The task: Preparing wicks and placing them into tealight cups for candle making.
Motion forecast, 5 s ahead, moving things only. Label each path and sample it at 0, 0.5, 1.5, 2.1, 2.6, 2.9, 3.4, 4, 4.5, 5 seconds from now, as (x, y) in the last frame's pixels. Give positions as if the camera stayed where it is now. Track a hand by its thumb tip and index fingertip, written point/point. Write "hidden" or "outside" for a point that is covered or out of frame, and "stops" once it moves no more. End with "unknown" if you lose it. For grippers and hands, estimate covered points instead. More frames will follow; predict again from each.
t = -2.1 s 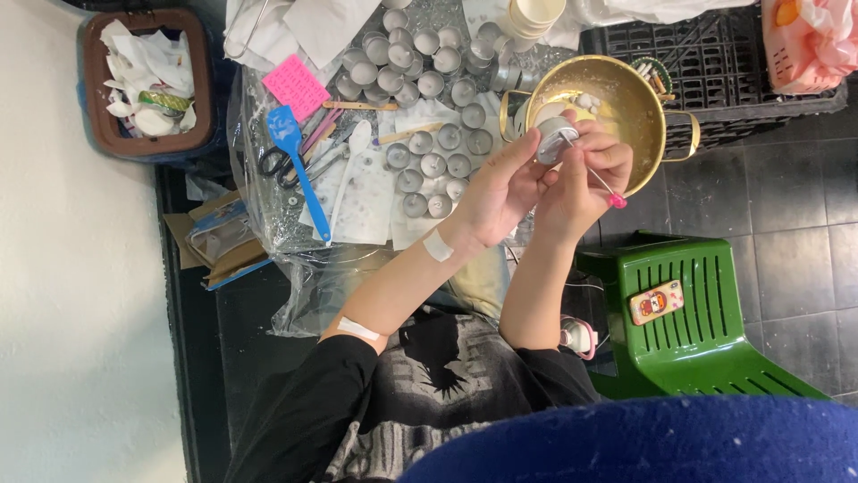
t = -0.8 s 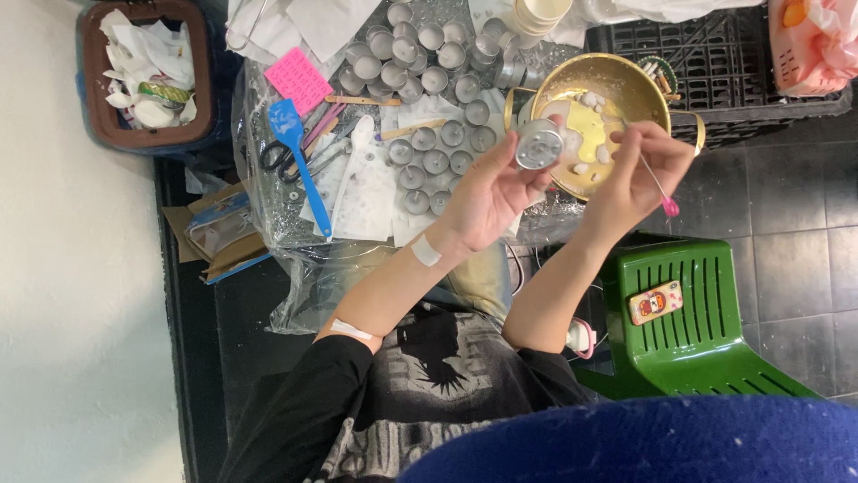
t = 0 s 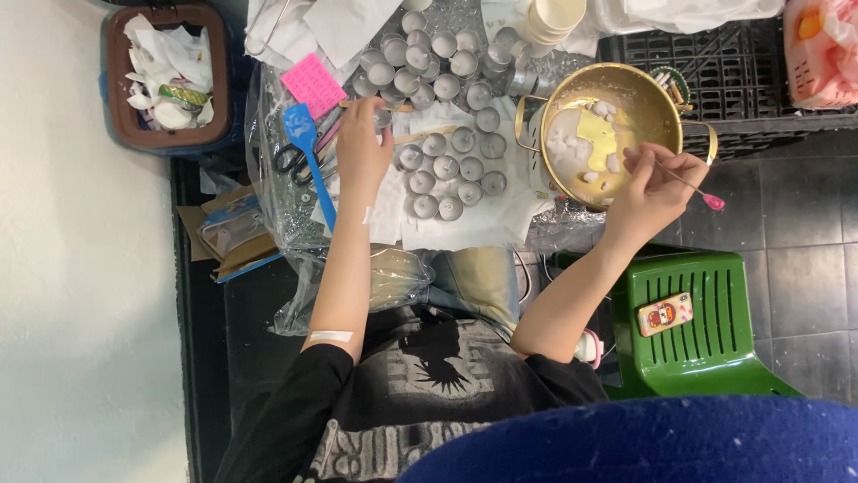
pink-handled needle tool: (688, 185) (700, 174) (678, 188) (661, 198) (614, 216) (541, 235) stops
aluminium tealight cup: hidden hidden (447, 172) (452, 197) (464, 203) (473, 213) (481, 216) (480, 222) (477, 217) (487, 218)
left hand: (387, 130)/(380, 105) (489, 76)/(494, 53) (454, 197)/(443, 148) (443, 206)/(452, 172) (451, 215)/(455, 181) (468, 233)/(473, 224) (480, 238)/(487, 217) (490, 251)/(493, 235) (483, 240)/(489, 232) (481, 242)/(497, 235)
right hand: (652, 150)/(667, 162) (647, 142)/(666, 151) (634, 151)/(639, 163) (628, 158)/(644, 168) (577, 176)/(592, 187) (506, 221)/(525, 220) (516, 219)/(535, 219) (516, 227)/(533, 225) (509, 235)/(526, 232) (521, 231)/(535, 226)

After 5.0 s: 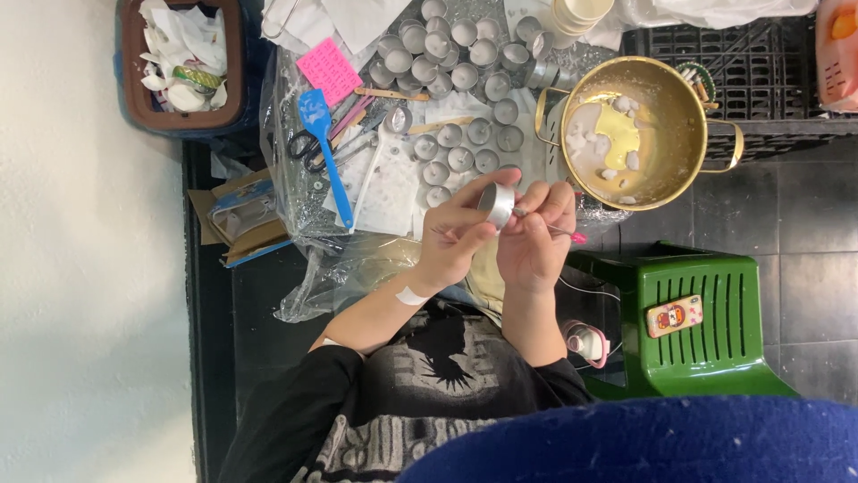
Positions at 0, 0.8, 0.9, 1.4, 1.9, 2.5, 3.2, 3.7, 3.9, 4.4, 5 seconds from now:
pink-handled needle tool: (555, 229) (685, 195) (666, 201) (620, 199) (638, 183) (649, 232) (569, 219) stops
aluminium tealight cup: (497, 205) (609, 114) (607, 116) (599, 123) (555, 132) (528, 146) (515, 182) stops
left hand: (491, 230)/(508, 223) (596, 123)/(606, 116) (594, 124)/(605, 112) (581, 142)/(596, 130) (527, 140)/(543, 123) (496, 147)/(513, 151) (490, 169)/(502, 171) (497, 174)/(508, 185) (500, 177)/(501, 189) stops
right hand: (532, 220)/(546, 215) (677, 147)/(682, 138) (659, 148)/(653, 129) (597, 145)/(603, 141) (633, 155)/(637, 157) (674, 184)/(649, 177) (540, 189)/(555, 199) (545, 191)/(554, 207) stops

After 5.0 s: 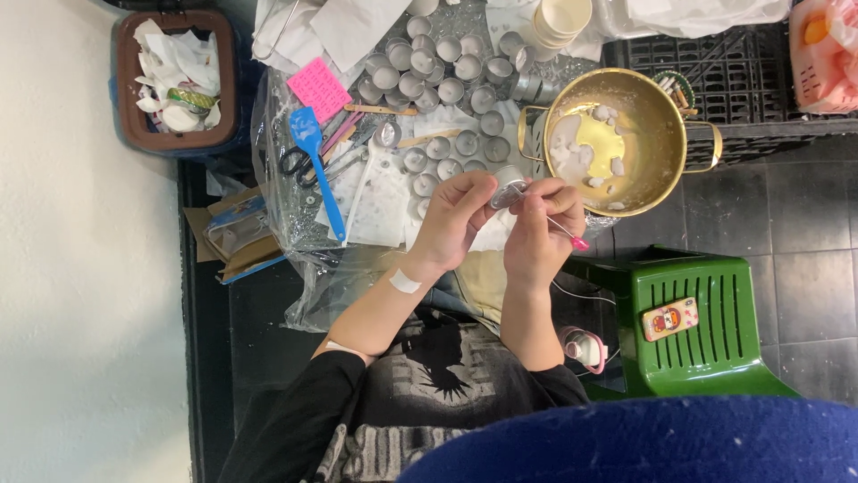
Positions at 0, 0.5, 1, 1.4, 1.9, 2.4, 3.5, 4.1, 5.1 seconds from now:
pink-handled needle tool: (560, 228) (562, 231) (565, 234) (595, 221) (610, 212) (653, 215) (652, 212) (670, 194) (675, 184)
aluminium tealight cup: (507, 190) (506, 193) (511, 190) (534, 182) (545, 174) (597, 158) (602, 157) (612, 154) (592, 135)
left hand: (486, 184)/(491, 195) (484, 183)/(491, 191) (488, 178)/(495, 188) (516, 169)/(529, 180) (534, 155)/(543, 170) (583, 137)/(596, 149) (584, 138)/(603, 148) (616, 133)/(604, 158) (592, 127)/(597, 132)
right hand: (535, 197)/(547, 213) (532, 198)/(545, 216) (538, 198)/(549, 215) (564, 184)/(576, 204) (572, 177)/(586, 195) (635, 174)/(641, 192) (638, 173)/(644, 189) (645, 154)/(649, 172) (635, 157)/(643, 167)

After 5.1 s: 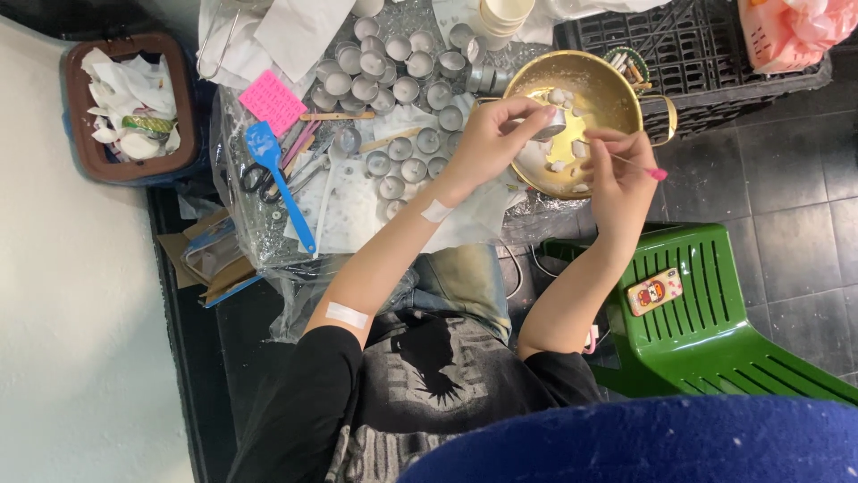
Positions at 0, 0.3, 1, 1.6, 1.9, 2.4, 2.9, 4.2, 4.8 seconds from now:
pink-handled needle tool: (637, 164) (643, 159) (586, 200) (561, 225) (622, 204) (614, 191) (609, 187) (558, 196) (541, 223)
aluminium tealight cup: (346, 141) (346, 141) (346, 141) (346, 141) (346, 141) (346, 141) (344, 145) (435, 129) (463, 187)
aluminium tealight cup: (550, 123) (534, 136) (479, 176) (450, 164) (317, 153) hidden hidden (358, 146) (358, 146)
left hand: (548, 116)/(555, 119) (524, 134)/(535, 130) (462, 173)/(463, 175) (431, 162)/(439, 158) (330, 145)/(324, 142) (353, 161)/(352, 156) (364, 155)/(350, 151) (434, 143)/(434, 145) (443, 177)/(476, 153)
right hand: (595, 141)/(604, 150) (604, 136)/(614, 145) (567, 167)/(576, 163) (535, 188)/(546, 189) (603, 163)/(605, 168) (591, 165)/(597, 170) (582, 164)/(586, 163) (525, 176)/(533, 170) (514, 204)/(525, 205)

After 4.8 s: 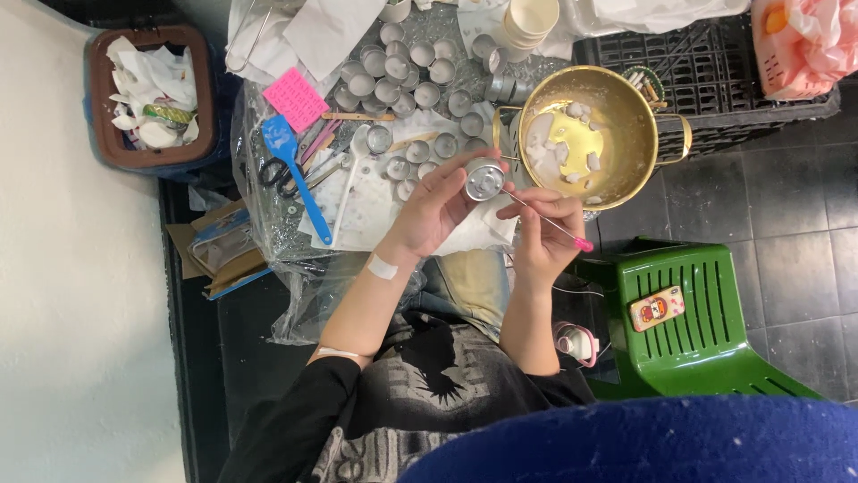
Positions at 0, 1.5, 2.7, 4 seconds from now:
pink-handled needle tool: (554, 224) (548, 250) (540, 254) (537, 256)
aluminium tealight cup: (484, 180) (486, 195) (473, 190) (481, 209)
left hand: (459, 174)/(493, 152) (474, 215)/(492, 183) (450, 167)/(480, 173) (473, 208)/(473, 190)
right hand: (527, 204)/(538, 206) (518, 219)/(533, 219) (512, 225)/(524, 228) (511, 231)/(526, 234)

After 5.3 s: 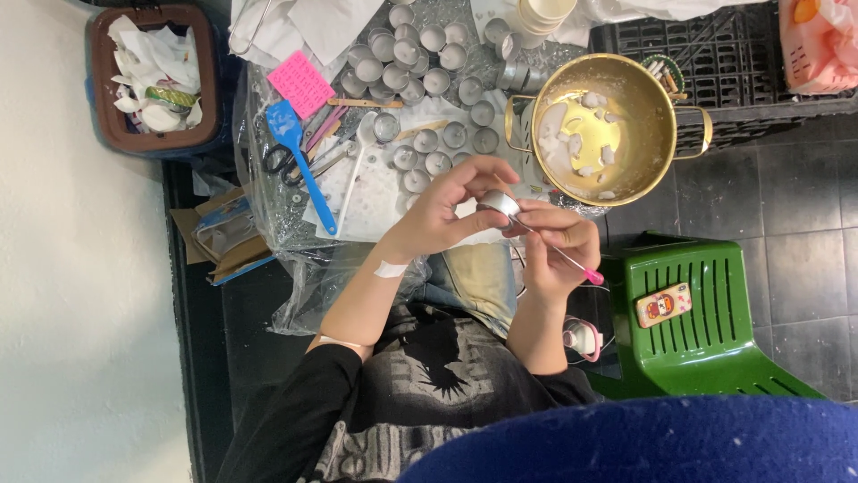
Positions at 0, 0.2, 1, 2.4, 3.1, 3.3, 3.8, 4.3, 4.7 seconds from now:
pink-handled needle tool: (564, 255) (567, 258) (574, 262) (594, 253) (626, 229) (630, 228) (630, 226) (636, 226) (635, 221)
aluminium tealight cup: (499, 208) (506, 213) (509, 213) (533, 199) (565, 171) (576, 168) stops
left hand: (504, 223)/(509, 178) (512, 228)/(520, 184) (517, 230)/(531, 184) (539, 218)/(552, 168) (572, 194)/(586, 146) (582, 188)/(597, 143) (588, 191)/(599, 150) (585, 187)/(596, 143) (582, 186)/(591, 145)
right hand: (533, 228)/(550, 233) (537, 228)/(555, 236) (542, 226)/(562, 235) (564, 218)/(581, 226) (600, 194)/(614, 205) (608, 191)/(619, 201) (604, 186)/(619, 197) stops

